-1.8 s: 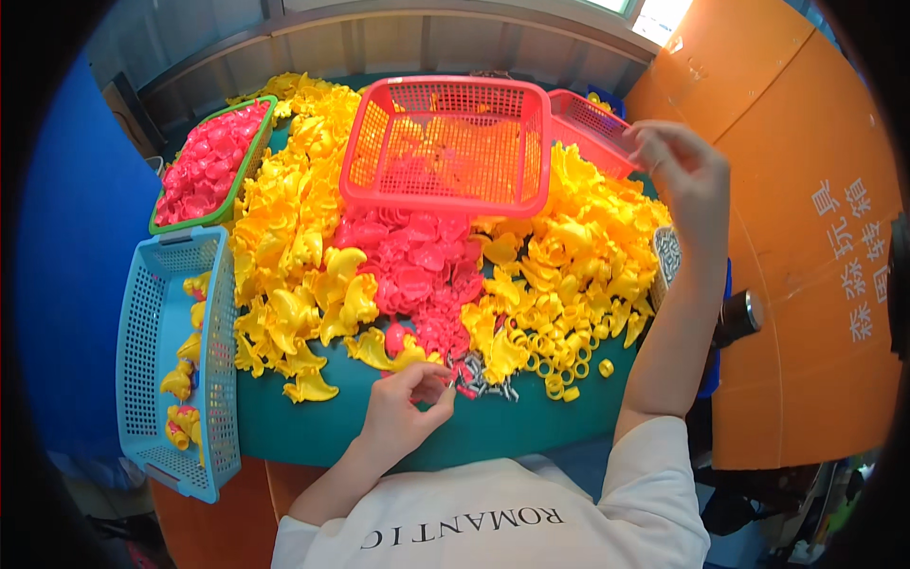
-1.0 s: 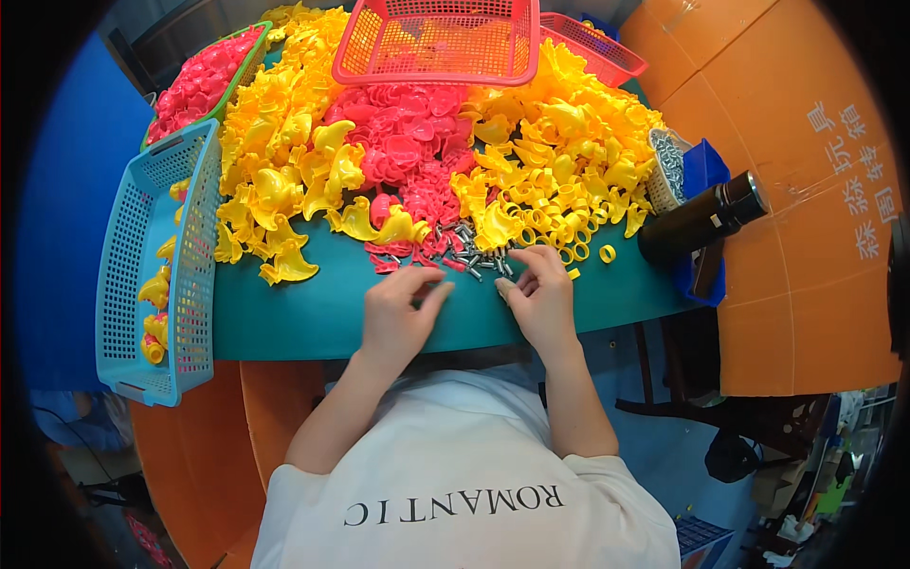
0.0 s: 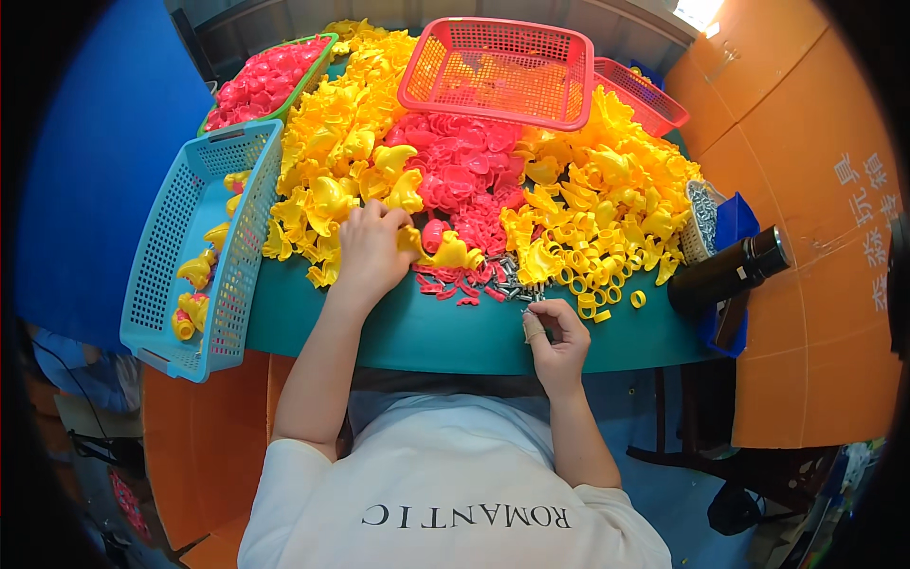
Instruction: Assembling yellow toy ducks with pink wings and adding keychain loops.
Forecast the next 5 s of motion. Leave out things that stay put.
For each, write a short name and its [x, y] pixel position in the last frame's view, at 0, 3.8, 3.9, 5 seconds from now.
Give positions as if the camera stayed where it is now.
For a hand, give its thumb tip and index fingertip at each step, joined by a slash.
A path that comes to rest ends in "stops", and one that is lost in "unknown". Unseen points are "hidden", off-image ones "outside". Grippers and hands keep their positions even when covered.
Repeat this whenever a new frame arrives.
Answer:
yellow duck body half: [405, 240] [424, 323] stops
white earbud case: hidden [722, 321] [720, 315] [509, 320]
right hand: [529, 315]/[532, 311] [751, 295]/[752, 291] [729, 312]/[733, 307] [497, 337]/[513, 304]

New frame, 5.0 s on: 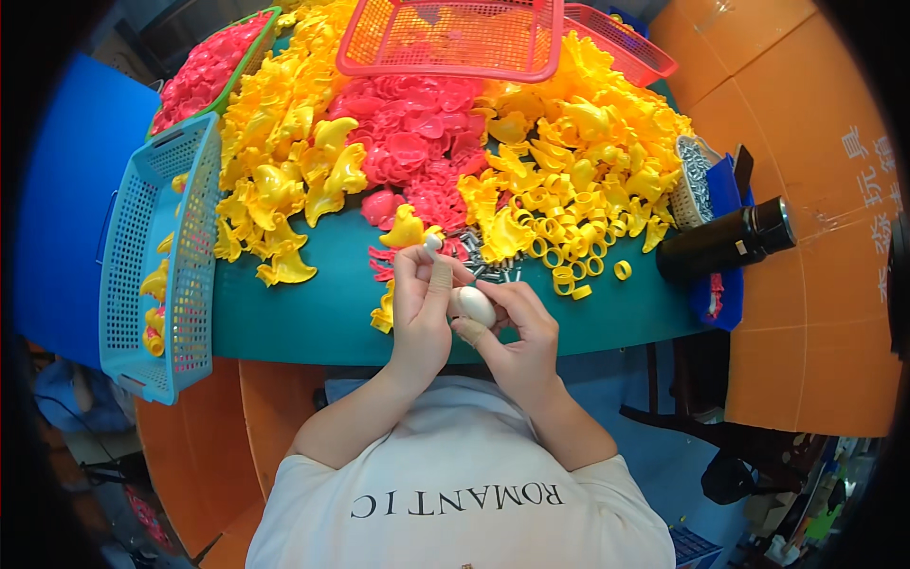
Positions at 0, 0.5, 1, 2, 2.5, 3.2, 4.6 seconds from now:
white earbud case: [473, 306] [447, 312] [483, 339] [454, 317] [436, 303] [461, 292] [473, 302]
white earbud: [432, 243] [392, 249] hidden hidden hidden hidden hidden
left hand: [441, 260]/[441, 255] [407, 264]/[406, 254] [476, 292]/[469, 282] [368, 283]/[423, 253] [392, 311]/[400, 244] [426, 306]/[431, 243] [372, 261]/[420, 226]
right hand: [462, 325]/[477, 288] [473, 304]/[464, 289] [475, 293]/[473, 260] [457, 337]/[448, 320] [445, 299]/[451, 283] [458, 290]/[463, 281] [466, 327]/[481, 283]

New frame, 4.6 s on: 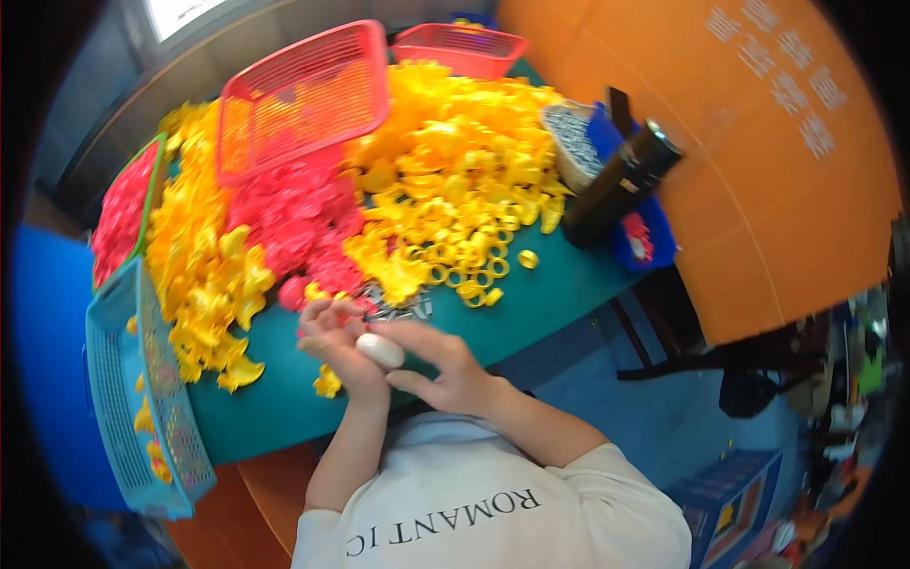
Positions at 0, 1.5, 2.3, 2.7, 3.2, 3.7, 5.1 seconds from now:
yellow duck body half: [327, 381] [327, 381] [327, 400] [284, 398] [285, 388] [312, 399] [337, 394]
white earbud case: [380, 350] [628, 227] stops
small pink plastic piece: hidden [359, 343] [359, 343] [359, 343] [359, 343] [383, 351] [354, 364]
left hand: [293, 345]/[327, 298] [307, 375]/[290, 369] [336, 385]/[333, 361] [287, 386]/[292, 365] [279, 375]/[298, 353] [310, 367]/[336, 353] [336, 364]/[337, 359]
right hand: [394, 371]/[388, 329] [489, 307]/[476, 301] [410, 347]/[397, 341] [393, 358]/[371, 331] [376, 365]/[361, 344] [381, 346]/[375, 336] [551, 266]/[563, 285]

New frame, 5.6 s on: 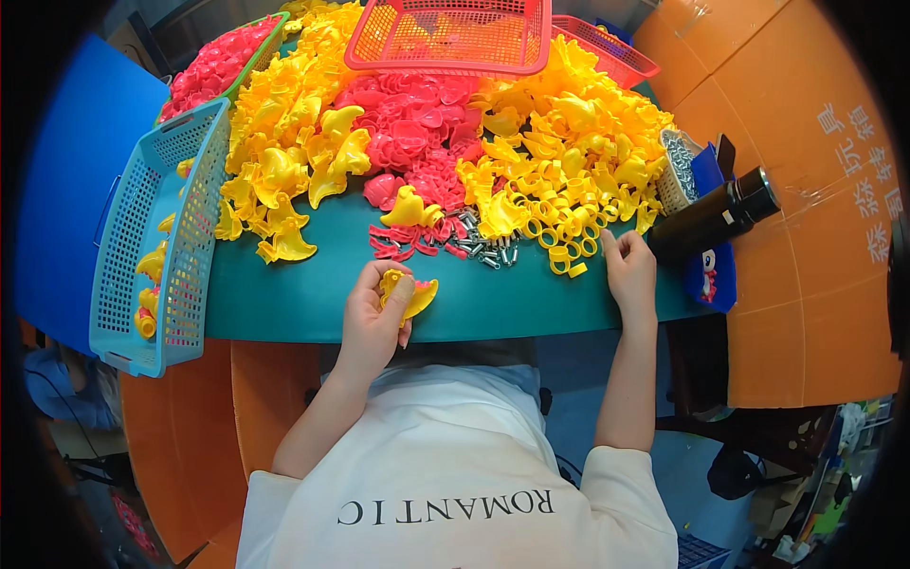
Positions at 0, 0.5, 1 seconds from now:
yellow duck body half: [408, 294] [406, 295] [400, 330]
small pink plastic piece: [422, 286] [418, 285] [416, 319]
left hand: [409, 278]/[408, 275] [403, 278]/[403, 276] [413, 325]/[401, 307]
right hand: [607, 233]/[619, 256] [610, 226]/[610, 230] [425, 334]/[422, 319]

